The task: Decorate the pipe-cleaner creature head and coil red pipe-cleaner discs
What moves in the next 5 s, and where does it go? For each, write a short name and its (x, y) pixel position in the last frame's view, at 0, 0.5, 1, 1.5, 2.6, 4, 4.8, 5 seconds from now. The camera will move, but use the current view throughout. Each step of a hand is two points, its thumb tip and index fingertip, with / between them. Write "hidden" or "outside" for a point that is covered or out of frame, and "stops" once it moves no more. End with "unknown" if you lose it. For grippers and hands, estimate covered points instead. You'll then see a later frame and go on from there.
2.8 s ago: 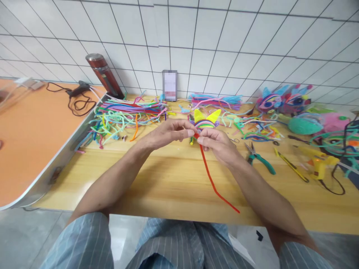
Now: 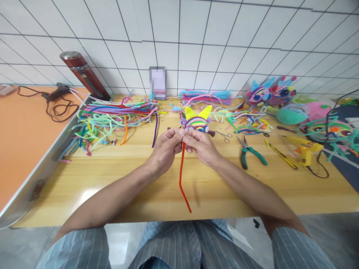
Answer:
red pipe cleaner: (181, 175) (200, 184) (187, 175) (208, 179) (198, 183) hidden (213, 155) (218, 159)
left hand: (190, 130)/(182, 140) (191, 132)/(184, 135) (192, 130)/(184, 138) (188, 126)/(184, 134) (192, 135)/(185, 136) (197, 134)/(189, 137) (194, 109)/(191, 118) (204, 119)/(195, 121)
right hand: (182, 136)/(186, 143) (185, 135)/(187, 140) (184, 135)/(186, 142) (186, 134)/(188, 139) (187, 135)/(189, 141) (194, 136)/(194, 139) (198, 121)/(198, 124) (199, 123)/(198, 127)

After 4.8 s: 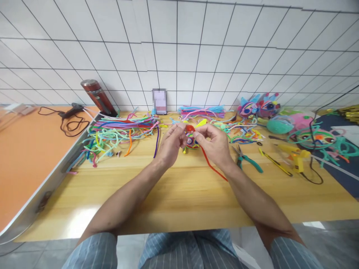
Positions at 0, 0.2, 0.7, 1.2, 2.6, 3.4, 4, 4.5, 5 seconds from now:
red pipe cleaner: (208, 161) (212, 165) (201, 167) (213, 167) (196, 166) (197, 165) (209, 152) (232, 130) (222, 158)
left hand: (189, 124)/(188, 131) (198, 131)/(192, 133) (193, 130)/(190, 133) (197, 133)/(190, 136) (192, 129)/(187, 137) (194, 131)/(190, 136) (195, 139)/(190, 142) (200, 153)/(192, 153) (195, 169)/(190, 165)
right hand: (194, 133)/(194, 136) (195, 134)/(194, 138) (192, 137)/(189, 138) (196, 137)/(192, 138) (190, 136)/(190, 139) (191, 137)/(191, 139) (200, 138)/(199, 140) (250, 153)/(255, 150) (241, 163)/(247, 159)

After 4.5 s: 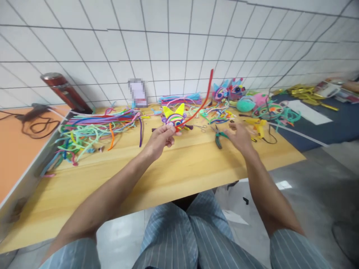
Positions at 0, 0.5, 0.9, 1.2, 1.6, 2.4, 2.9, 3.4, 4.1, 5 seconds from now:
red pipe cleaner: (203, 105) (200, 133) (203, 133) (207, 127) (211, 125) (218, 133) (188, 105) (193, 121) (197, 129) (199, 135)
green-handled pliers: (219, 134) (220, 135) (215, 145) (193, 146) (183, 147) (179, 151) (186, 145) (179, 145) (178, 144) (181, 147)
left hand: (179, 128)/(174, 132) (179, 146)/(175, 146) (177, 146)/(175, 146) (179, 148)/(177, 148) (177, 147)/(176, 148) (177, 145)/(176, 146) (167, 134)/(166, 137) (170, 140)/(169, 142) (172, 142)/(171, 144) (173, 144)/(173, 146)
right hand: (224, 128)/(228, 125) (219, 139)/(224, 136) (220, 143)/(216, 146) (201, 143)/(195, 152) (190, 147)/(183, 154) (175, 162)/(180, 141) (187, 156)/(186, 141) (181, 156)/(180, 146) (181, 154)/(181, 148) (185, 155)/(185, 152)

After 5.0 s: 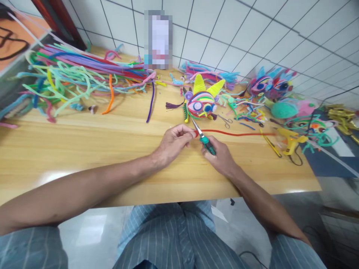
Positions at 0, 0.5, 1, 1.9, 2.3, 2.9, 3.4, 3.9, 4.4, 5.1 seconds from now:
red pipe cleaner: (238, 134) (241, 145) (242, 122) stops
small red coiled disc: hidden hidden (195, 132) (192, 130) (195, 132) (199, 134) (198, 136) (199, 137) (199, 139) (195, 146)
green-handled pliers: (205, 141) (210, 146) (238, 145) (250, 141) stops
left hand: (198, 135)/(194, 137) (199, 139)/(195, 140) (195, 133)/(191, 135) (193, 132)/(190, 133) (198, 135)/(193, 134) (200, 137)/(196, 135) (200, 138)/(194, 138) (199, 140)/(195, 140) (200, 142)/(194, 144) (194, 147)/(193, 150)
right hand: (202, 151)/(203, 146) (206, 157)/(204, 149) (236, 154)/(236, 142) (211, 133)/(209, 134) (199, 136)/(203, 133) (198, 137)/(202, 134) (199, 137)/(202, 134) (200, 138)/(201, 136) (200, 140)/(199, 139) (198, 146)/(194, 146)

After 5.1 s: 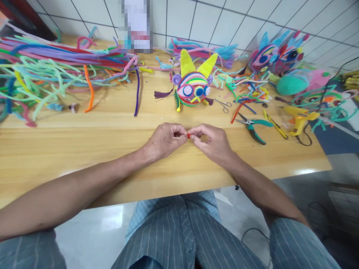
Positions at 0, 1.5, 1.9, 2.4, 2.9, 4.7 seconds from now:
small red coiled disc: (188, 136) (193, 128) (192, 130) (192, 133) (192, 135) (145, 120)
left hand: (187, 138)/(187, 141) (192, 130)/(187, 133) (196, 134)/(192, 128) (195, 138)/(192, 132) (195, 140)/(193, 136) (141, 123)/(142, 119)
right hand: (192, 135)/(187, 136) (193, 130)/(195, 125) (193, 132)/(195, 127) (192, 135)/(195, 126) (192, 138)/(195, 129) (333, 96)/(326, 75)

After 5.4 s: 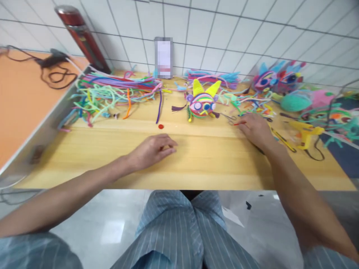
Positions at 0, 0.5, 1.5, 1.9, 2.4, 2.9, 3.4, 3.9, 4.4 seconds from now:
red pipe cleaner: (241, 123) (214, 130) (211, 139) (206, 141) (206, 139) (209, 136) (205, 142) (206, 140) (209, 137)
left hand: (173, 149)/(176, 149) (196, 144)/(188, 148) (184, 144)/(186, 146) (182, 143)/(183, 146) (187, 138)/(187, 141) (189, 143)/(185, 144) (186, 140)/(185, 141) (190, 132)/(188, 137) (187, 141)/(187, 144)
right hand: (237, 124)/(235, 127) (198, 138)/(196, 141) (193, 142)/(191, 145) (193, 141)/(192, 145) (195, 137)/(192, 140) (194, 139)/(193, 143) (193, 139)/(191, 142) (196, 136)/(194, 138) (193, 140)/(192, 142)

